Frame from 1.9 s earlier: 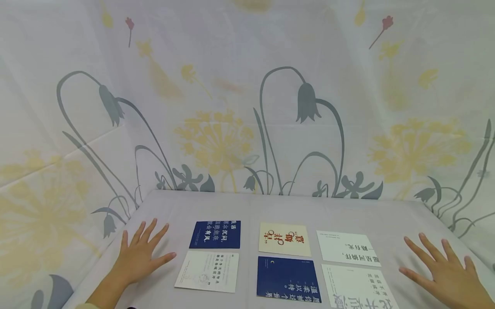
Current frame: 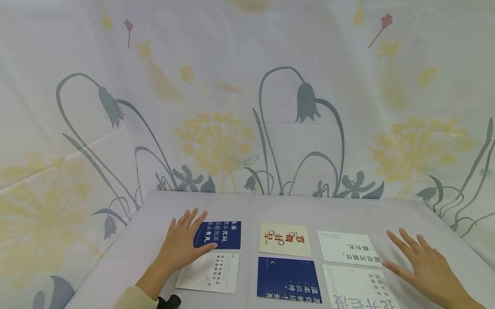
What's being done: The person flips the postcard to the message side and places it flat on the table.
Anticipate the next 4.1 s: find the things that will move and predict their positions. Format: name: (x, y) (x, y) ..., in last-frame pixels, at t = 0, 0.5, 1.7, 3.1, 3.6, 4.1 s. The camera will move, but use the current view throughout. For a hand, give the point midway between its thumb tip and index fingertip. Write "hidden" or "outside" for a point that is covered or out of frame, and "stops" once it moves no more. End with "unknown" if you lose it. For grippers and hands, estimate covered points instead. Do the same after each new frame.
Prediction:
right hand: (387, 243) (380, 241) (369, 238) stops

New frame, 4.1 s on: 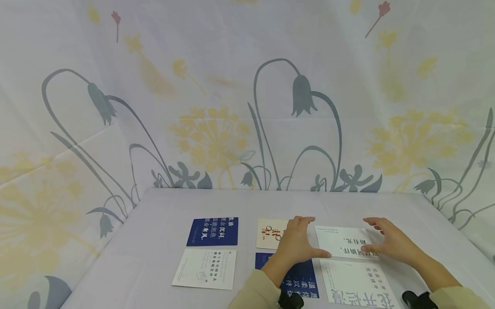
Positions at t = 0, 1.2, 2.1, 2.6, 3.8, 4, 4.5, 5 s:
white postcard with dark green text: (346, 243) (346, 243) (346, 243) (346, 241) (348, 240) (348, 238) (350, 236) (348, 233)
right hand: (363, 233) (364, 238) (365, 240) (365, 238) (368, 232) (369, 232) (373, 229) (375, 230)

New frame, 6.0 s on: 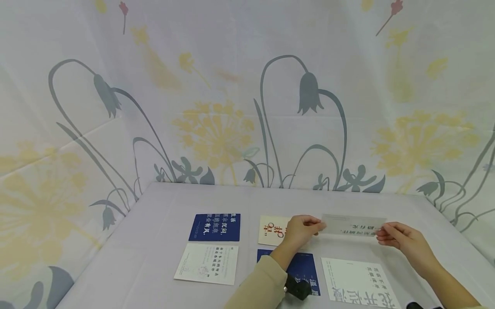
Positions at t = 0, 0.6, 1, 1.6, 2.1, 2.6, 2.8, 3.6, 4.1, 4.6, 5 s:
white postcard with dark green text: (353, 227) (353, 226) (352, 227) (353, 228) (354, 229) (353, 229) (352, 230) (352, 233) (349, 235) stops
left hand: (325, 225) (323, 223) (323, 223) (323, 223) (322, 224) (322, 224) (322, 224) (321, 224) (318, 225) stops
right hand: (381, 226) (380, 227) (382, 227) (381, 226) (380, 227) (379, 228) (379, 229) (378, 231) (371, 233) (371, 237) (371, 238)

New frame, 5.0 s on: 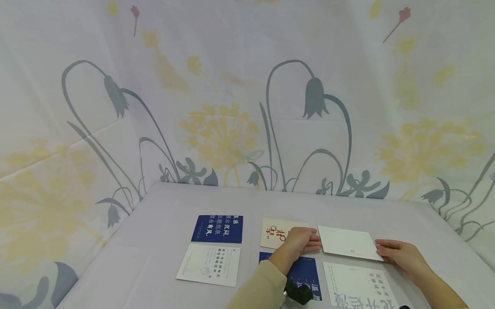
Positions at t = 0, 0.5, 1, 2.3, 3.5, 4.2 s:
left hand: (317, 230) (317, 230) (317, 230) (323, 249) (330, 274) (330, 275)
right hand: (374, 244) (375, 244) (375, 244) (385, 263) (381, 279) (382, 280)

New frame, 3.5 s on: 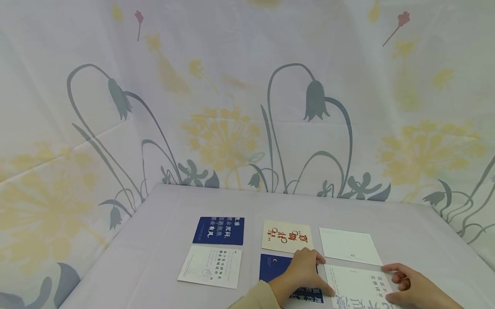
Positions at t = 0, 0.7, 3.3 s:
white postcard with large lavender characters: (362, 290) (362, 290) (369, 277)

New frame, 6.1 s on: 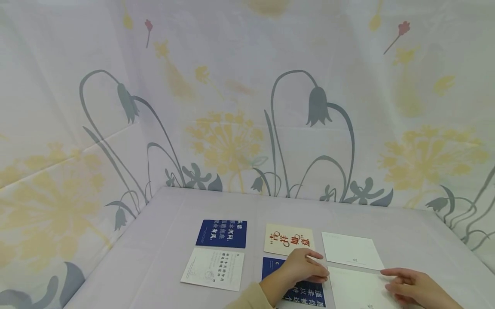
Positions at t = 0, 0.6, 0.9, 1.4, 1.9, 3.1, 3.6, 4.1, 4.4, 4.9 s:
left hand: (327, 264) (312, 255) (305, 250) (293, 244) (283, 238) (266, 227) (265, 229) stops
right hand: (383, 276) (363, 265) (353, 258) (337, 249) (326, 241) (317, 231) (315, 233) stops

